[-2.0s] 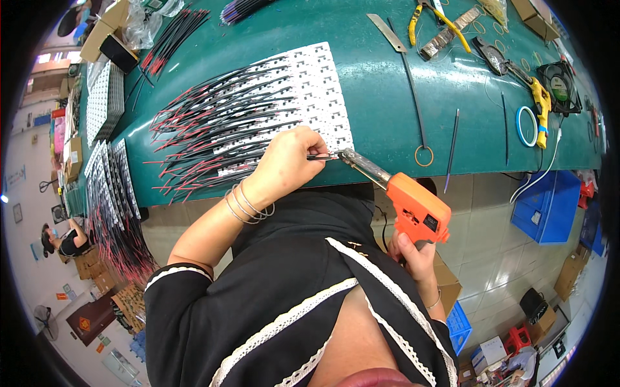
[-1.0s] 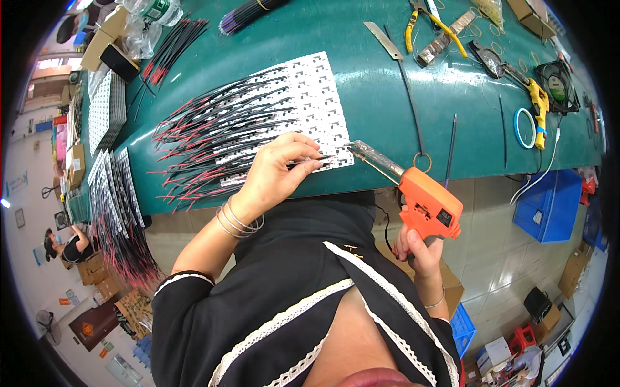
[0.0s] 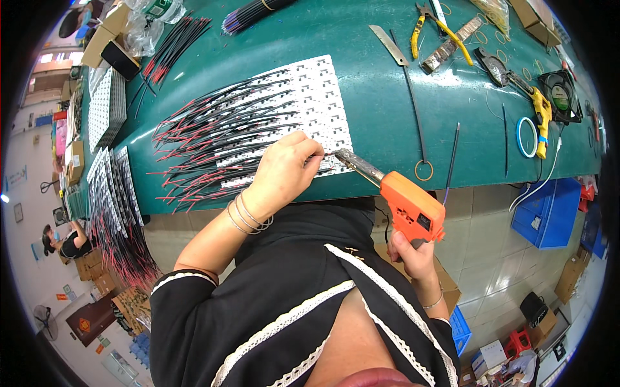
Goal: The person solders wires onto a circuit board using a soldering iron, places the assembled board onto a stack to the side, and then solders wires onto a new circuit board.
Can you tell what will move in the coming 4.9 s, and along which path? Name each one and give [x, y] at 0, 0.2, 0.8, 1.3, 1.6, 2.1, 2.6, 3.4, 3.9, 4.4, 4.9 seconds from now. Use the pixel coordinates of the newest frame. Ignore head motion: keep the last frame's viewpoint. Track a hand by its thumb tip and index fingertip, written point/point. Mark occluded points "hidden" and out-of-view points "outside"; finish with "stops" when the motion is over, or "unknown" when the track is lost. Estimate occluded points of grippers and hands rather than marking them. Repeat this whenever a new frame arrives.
orange soldering gun: [410, 204] [412, 203] [412, 205] [433, 192] [449, 181] [458, 164] [450, 161] [439, 178] [425, 197] [415, 196] [410, 192]
bunch of red and black wires: [174, 46] [174, 46] [174, 46] [174, 46] [174, 46] [172, 46] [131, 39] [292, 122] [303, 137] [307, 141] [308, 141]
left hand: [317, 156]/[317, 154] [317, 156]/[317, 154] [317, 159]/[318, 155] [316, 159]/[317, 154] [267, 47]/[264, 34] [195, 47]/[187, 37] [139, 29]/[134, 34] [298, 130]/[297, 117] [312, 146]/[304, 139] [312, 150]/[305, 143] [313, 151]/[305, 144]
right hand: [396, 234]/[394, 235] [396, 235]/[393, 229] [399, 234]/[395, 234] [415, 225]/[409, 200] [429, 211]/[425, 184] [438, 191]/[436, 168] [429, 191]/[428, 166] [420, 211]/[415, 184] [406, 230]/[406, 203] [399, 229]/[397, 208] [396, 221]/[393, 219]

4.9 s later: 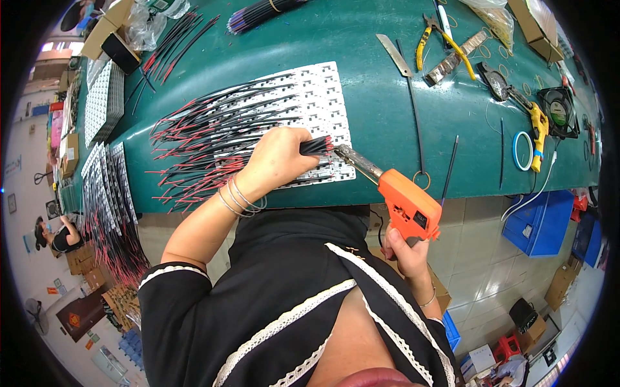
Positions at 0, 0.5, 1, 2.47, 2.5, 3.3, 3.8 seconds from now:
orange soldering gun: [407, 201] [414, 204] [410, 203] [416, 191] [415, 191] [411, 189] [409, 189]
bunch of red and black wires: [309, 147] [310, 142] [312, 142] [305, 133] [305, 133] [308, 131] [311, 130]
left hand: [313, 157]/[305, 149] [315, 152]/[303, 148] [318, 152]/[308, 148] [314, 140]/[302, 136] [314, 140]/[301, 137] unknown
right hand: [393, 230]/[389, 227] [397, 234]/[394, 216] [394, 233]/[392, 226] [399, 221]/[398, 200] [398, 221]/[397, 200] [395, 218]/[392, 212] [395, 218]/[393, 223]

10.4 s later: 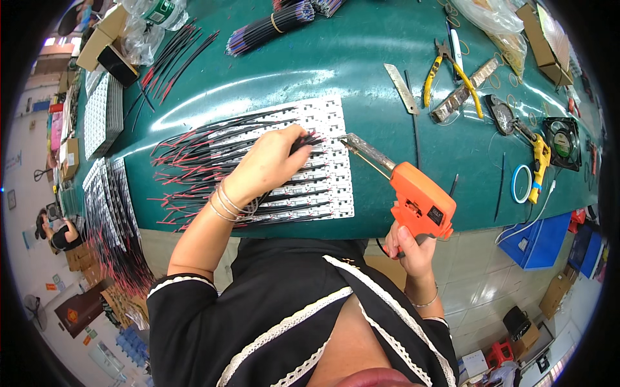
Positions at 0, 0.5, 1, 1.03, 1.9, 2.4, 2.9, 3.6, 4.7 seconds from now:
orange soldering gun: [420, 196] [416, 189] [408, 190] [408, 190] [407, 191] [407, 191] [422, 183] [416, 177] [408, 177]
bunch of red and black wires: [300, 142] [295, 134] [298, 137] [298, 137] [301, 134] [304, 133] [301, 134] [291, 121] [297, 122]
left hand: [307, 150]/[301, 141] [307, 138]/[299, 131] [310, 143]/[296, 141] [310, 143]/[296, 140] [307, 139]/[297, 138] [310, 139]/[299, 137] [308, 140]/[298, 138] [306, 126]/[296, 123] [308, 126]/[299, 126]
right hand: [400, 228]/[397, 204] [397, 222]/[394, 199] [393, 221]/[389, 206] [392, 220]/[389, 207] [392, 221]/[390, 206] [392, 219]/[393, 231] [402, 216]/[397, 191] [397, 209]/[396, 187] [392, 208]/[389, 195]

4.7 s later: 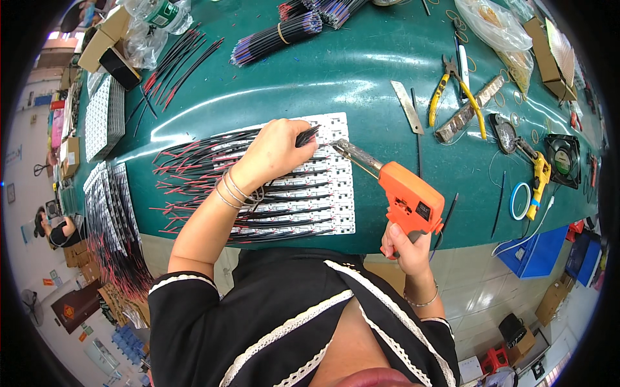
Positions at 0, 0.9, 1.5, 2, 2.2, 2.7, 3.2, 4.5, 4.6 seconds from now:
orange soldering gun: [410, 195] [421, 186] [410, 179] [405, 178] [410, 179] [407, 181] [418, 174] [406, 164] [404, 164]
bunch of red and black wires: [303, 136] [293, 139] [303, 121] [306, 122] [307, 122] [308, 125] [305, 126] [308, 112] [308, 112]
left hand: [313, 141]/[305, 139] [306, 145]/[299, 137] [313, 131]/[303, 128] [313, 130]/[304, 126] [314, 129]/[304, 125] [316, 131]/[307, 126] [314, 134]/[308, 126] [316, 120]/[302, 118] [315, 120]/[303, 118]
right hand: [393, 226]/[390, 211] [401, 216]/[399, 200] [394, 210]/[392, 196] [390, 207]/[389, 203] [392, 208]/[390, 199] [391, 211]/[389, 207] [399, 206]/[395, 186] [391, 193]/[389, 187] [390, 193]/[388, 190]

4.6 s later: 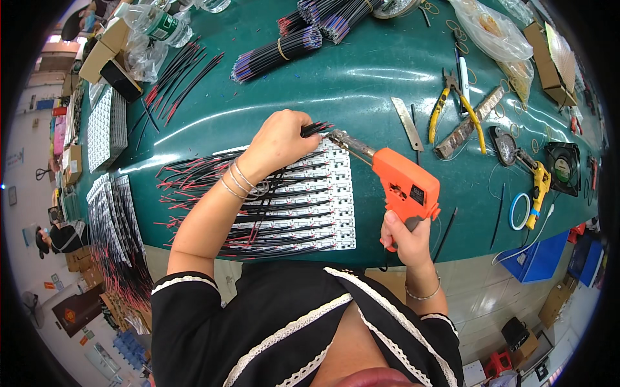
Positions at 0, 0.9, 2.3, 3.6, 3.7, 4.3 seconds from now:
orange soldering gun: [404, 182] [406, 185] [434, 178] [448, 208] [456, 208] [458, 198]
white circuit board with wires: [287, 194] [287, 194] [287, 194] [275, 203] [273, 204] [39, 277]
bunch of red and black wires: [309, 130] [312, 126] [295, 155] hidden hidden hidden
left hand: [316, 137]/[303, 135] [318, 134]/[306, 129] [287, 164]/[290, 153] [271, 259]/[281, 222] [263, 258]/[265, 218] unknown
right hand: [390, 211]/[388, 207] [389, 216]/[388, 211] [423, 201]/[411, 183] [437, 232]/[413, 199] [443, 233]/[420, 199] [453, 219]/[434, 187]

